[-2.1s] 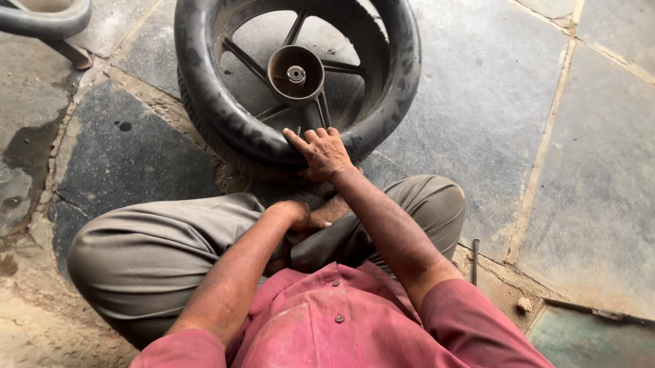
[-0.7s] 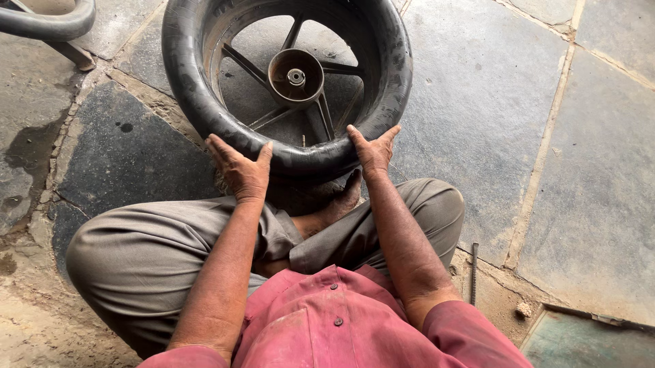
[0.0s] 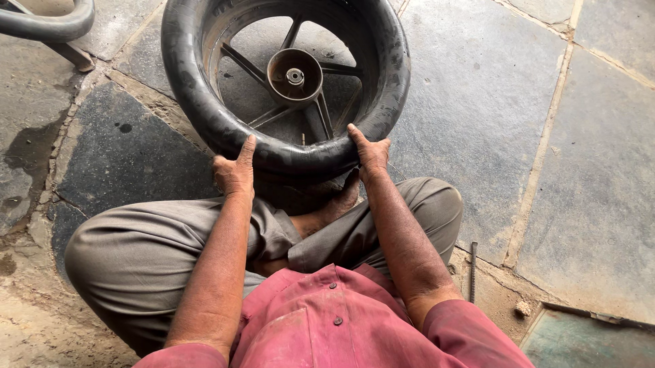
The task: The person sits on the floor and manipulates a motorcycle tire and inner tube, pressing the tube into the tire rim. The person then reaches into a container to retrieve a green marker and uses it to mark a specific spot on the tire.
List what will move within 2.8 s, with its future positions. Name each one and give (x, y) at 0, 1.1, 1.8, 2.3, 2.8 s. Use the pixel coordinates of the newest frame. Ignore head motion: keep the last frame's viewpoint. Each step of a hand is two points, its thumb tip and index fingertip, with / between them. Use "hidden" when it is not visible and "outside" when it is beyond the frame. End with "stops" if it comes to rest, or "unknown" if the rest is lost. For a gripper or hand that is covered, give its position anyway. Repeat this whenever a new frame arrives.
black rubber inner tube: (297, 159) (301, 163) (298, 163) (292, 141) (285, 150)
left hand: (254, 137)/(230, 155) (250, 136)/(235, 134) (235, 141)/(213, 117) (200, 122)/(152, 100) (194, 116)/(157, 105)
right hand: (350, 128)/(383, 135) (364, 124)/(397, 111) (388, 95)/(397, 105) (395, 93)/(409, 77) (354, 110)/(367, 82)

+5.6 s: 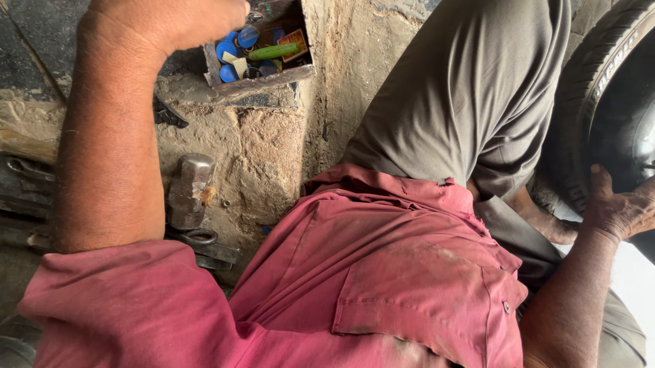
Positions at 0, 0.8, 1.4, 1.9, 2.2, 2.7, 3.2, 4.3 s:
black rubber inner tube: (626, 118) (637, 119) (640, 116) (629, 132) (611, 143) (616, 139) (630, 122) (635, 129)
small open rectangular container: (261, 56) (262, 57) (256, 49) (250, 41) (247, 36) stops
left hand: (228, 2)/(216, 9) (238, 33)/(230, 27) unknown
right hand: (594, 181)/outside (598, 183)/outside (600, 178)/outside (590, 185)/outside (579, 175)/outside (584, 176)/outside (594, 183)/outside (591, 176)/outside

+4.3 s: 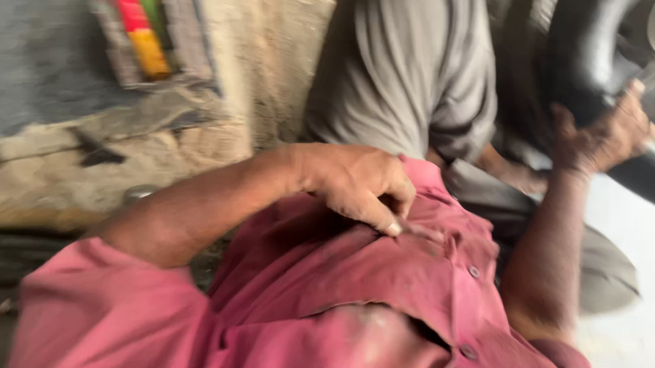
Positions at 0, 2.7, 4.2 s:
black rubber inner tube: (585, 59) hidden (619, 104)
small open rectangular container: (148, 43) (163, 35) (409, 96)
green marker-like tool: (156, 16) (156, 16) (430, 98)
red and yellow glue tube: (141, 35) (141, 35) (408, 94)
left hand: (395, 235)/(394, 225) (137, 11)/(104, 14) (409, 57)/(372, 56)

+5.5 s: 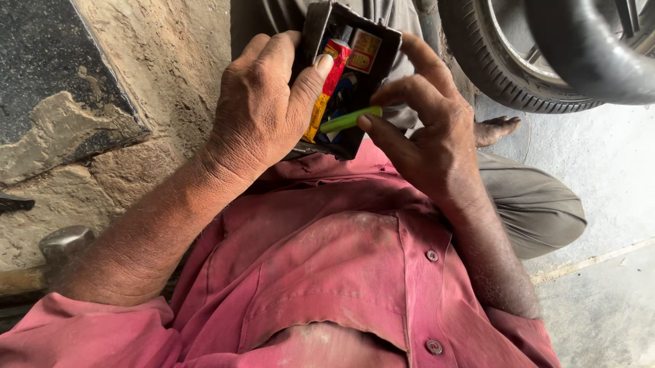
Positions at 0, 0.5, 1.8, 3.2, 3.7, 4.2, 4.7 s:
black rubber inner tube: (588, 59) (588, 59) (588, 59) (575, 84) (523, 85) (519, 90) (549, 98)
small open rectangular container: (343, 82) (339, 70) outside hidden hidden hidden hidden
green marker-like tool: (350, 120) (343, 138) (585, 105) hidden hidden (526, 126) (546, 145)
red and yellow glue tube: (324, 87) (319, 61) outside hidden hidden hidden hidden
left hand: (326, 62)/(298, 43) (330, 75)/outside outside (534, 82)/(572, 43) (508, 14)/outside (506, 12)/outside outside
right hand: (364, 123)/(380, 103) (353, 157)/(353, 126) (633, 109)/(607, 89) (503, 123)/(540, 91) (493, 136)/(521, 97) (510, 114)/(532, 102) (551, 128)/(552, 123)

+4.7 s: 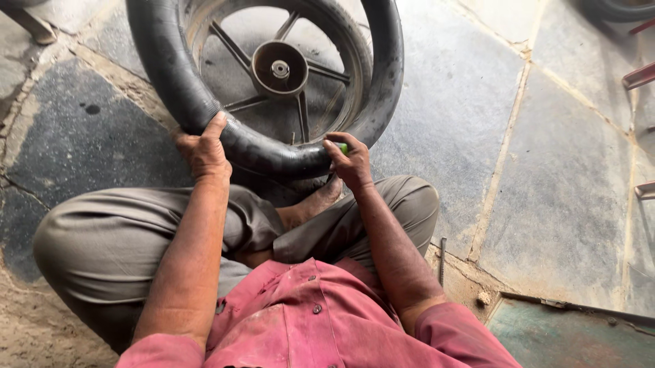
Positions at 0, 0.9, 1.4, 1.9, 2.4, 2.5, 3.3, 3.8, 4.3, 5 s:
black rubber inner tube: (281, 159) (277, 151) (268, 147) (250, 158) stops
green marker-like tool: (341, 148) (356, 156) (315, 144) (301, 156) (299, 157) (301, 158) stops
left hand: (222, 114)/(192, 107) (239, 122)/(195, 96) (248, 138)/(192, 83) (210, 121)/(121, 72) (220, 128)/(127, 79) (218, 126)/(131, 79) (216, 120)/(129, 76) (216, 124)/(134, 74) (216, 125)/(138, 74) (217, 123)/(142, 74)
right hand: (326, 143)/(326, 137) (349, 143)/(345, 135) (295, 157)/(306, 127) (281, 171)/(290, 137) stops

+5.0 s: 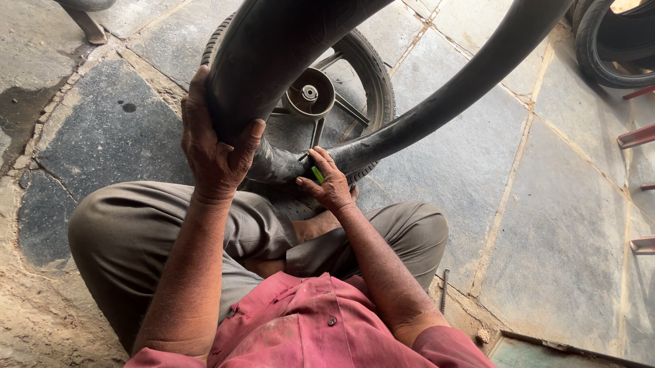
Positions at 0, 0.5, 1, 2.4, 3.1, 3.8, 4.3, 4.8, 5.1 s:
black rubber inner tube: (276, 166) (278, 166) (283, 171) (286, 117) (282, 175) (290, 170) stops
green marker-like tool: (317, 174) (319, 175) (319, 174) (320, 176) (325, 174) (341, 145) (332, 144) stops
left hand: (261, 123)/(202, 76) (275, 129)/(210, 79) (299, 138)/(226, 91) (310, 146)/(240, 99) (288, 148)/(225, 106) (286, 145)/(232, 110) (286, 149)/(229, 109) (285, 149)/(223, 105) (286, 150)/(221, 103)
right hand: (296, 183)/(310, 150) (298, 184)/(310, 150) (302, 178)/(308, 154) (306, 179)/(310, 159) (310, 176)/(313, 157) (336, 150)/(337, 136) (326, 149)/(329, 138) stops

